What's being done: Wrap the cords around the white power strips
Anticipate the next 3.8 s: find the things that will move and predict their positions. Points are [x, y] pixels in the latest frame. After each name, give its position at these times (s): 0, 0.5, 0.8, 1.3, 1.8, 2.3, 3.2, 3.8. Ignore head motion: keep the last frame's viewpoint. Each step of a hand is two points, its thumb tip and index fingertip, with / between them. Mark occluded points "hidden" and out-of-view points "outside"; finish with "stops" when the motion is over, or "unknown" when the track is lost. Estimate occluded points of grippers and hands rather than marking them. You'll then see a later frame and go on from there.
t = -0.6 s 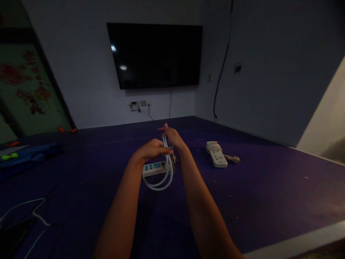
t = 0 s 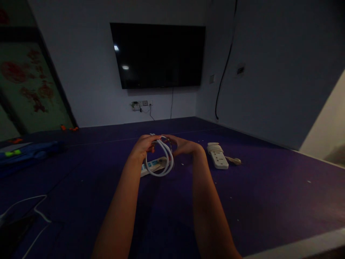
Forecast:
white power strip with blue sockets and cord: [151, 167] [145, 163] [129, 174] [123, 182] [116, 186] [115, 187] [131, 174] [133, 173]
left hand: [161, 137]/[159, 142] [156, 133]/[150, 141] [159, 132]/[153, 141] [153, 129]/[153, 134] [143, 126]/[147, 133] [142, 127]/[142, 132] [130, 133]/[134, 135] [156, 140]/[154, 126]
right hand: [170, 158]/[160, 137] [165, 133]/[166, 135] [169, 133]/[170, 126] [165, 126]/[164, 117] [150, 129]/[149, 128] [166, 141]/[162, 137] [164, 127]/[162, 130] [149, 126]/[146, 130]

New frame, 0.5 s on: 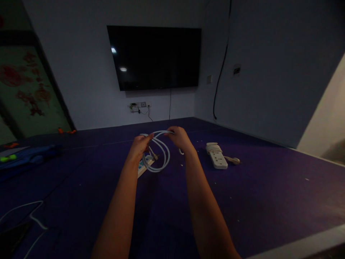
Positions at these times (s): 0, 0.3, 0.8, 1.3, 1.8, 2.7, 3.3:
white power strip with blue sockets and cord: [143, 165] [128, 176] [122, 185] [115, 190] [113, 190] [130, 177] [132, 176]
left hand: [154, 134]/[148, 142] [157, 134]/[151, 142] [151, 130]/[152, 136] [141, 128]/[145, 134] [141, 129]/[140, 134] [128, 135]/[132, 137] [154, 142]/[152, 127]
right hand: [164, 134]/[165, 136] [167, 135]/[168, 127] [164, 127]/[162, 118] [148, 131]/[147, 129] [164, 142]/[161, 139] [162, 128]/[161, 132] [147, 128]/[145, 132]

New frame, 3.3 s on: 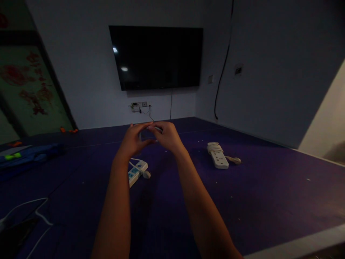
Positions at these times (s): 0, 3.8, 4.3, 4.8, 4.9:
white power strip with blue sockets and cord: [134, 174] [126, 182] [100, 180] [85, 177] [84, 179]
left hand: [156, 141]/[155, 127] [144, 178]/[131, 171] [119, 171]/[108, 169] [107, 163]/[83, 153] [112, 157]/[86, 148]
right hand: [149, 127]/[147, 131] [156, 182]/[149, 173] [159, 180]/[153, 166] [162, 171]/[160, 160] [164, 169]/[163, 159]

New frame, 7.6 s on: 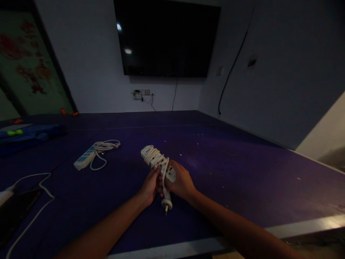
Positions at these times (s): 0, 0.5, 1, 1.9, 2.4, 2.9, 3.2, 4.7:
wide white power strip with wrapped cord: [158, 163] [161, 167] [168, 173] [169, 177] [170, 178] [171, 179] [171, 180] [166, 173]
left hand: [161, 165]/[164, 171] [159, 165]/[166, 170] [164, 170]/[168, 171] [168, 175]/[169, 176] [169, 178]/[170, 179] stops
right hand: [165, 177]/[164, 165] [175, 163]/[172, 158] [191, 149]/[184, 152] [190, 151]/[183, 152] [184, 151]/[182, 156] [187, 153]/[184, 156] [189, 156]/[188, 158] [170, 168]/[172, 166]

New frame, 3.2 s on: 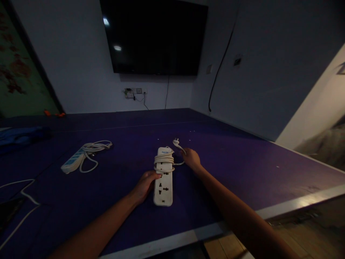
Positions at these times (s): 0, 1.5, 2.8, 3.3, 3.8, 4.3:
wide white power strip with wrapped cord: [164, 176] [159, 170] stops
right hand: [181, 152]/[180, 155] [163, 165]/[165, 162] [169, 167]/[164, 168] [163, 171]/[163, 166] [163, 165]/[165, 155] [173, 152]/[173, 146]

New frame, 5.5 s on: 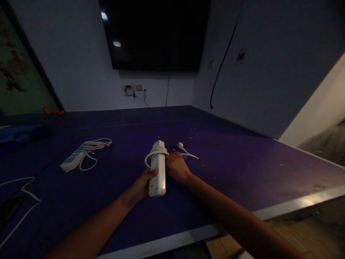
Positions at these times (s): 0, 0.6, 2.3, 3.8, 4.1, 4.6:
left hand: [158, 170]/[161, 169] [160, 171]/[163, 164] [141, 158]/[157, 168] [150, 161]/[159, 171] [147, 158]/[159, 169] [149, 158]/[160, 165]
right hand: [163, 167]/[163, 168] [168, 160]/[167, 159] [177, 148]/[177, 149] [163, 166]/[158, 161] [161, 168]/[160, 163] [166, 160]/[170, 159]

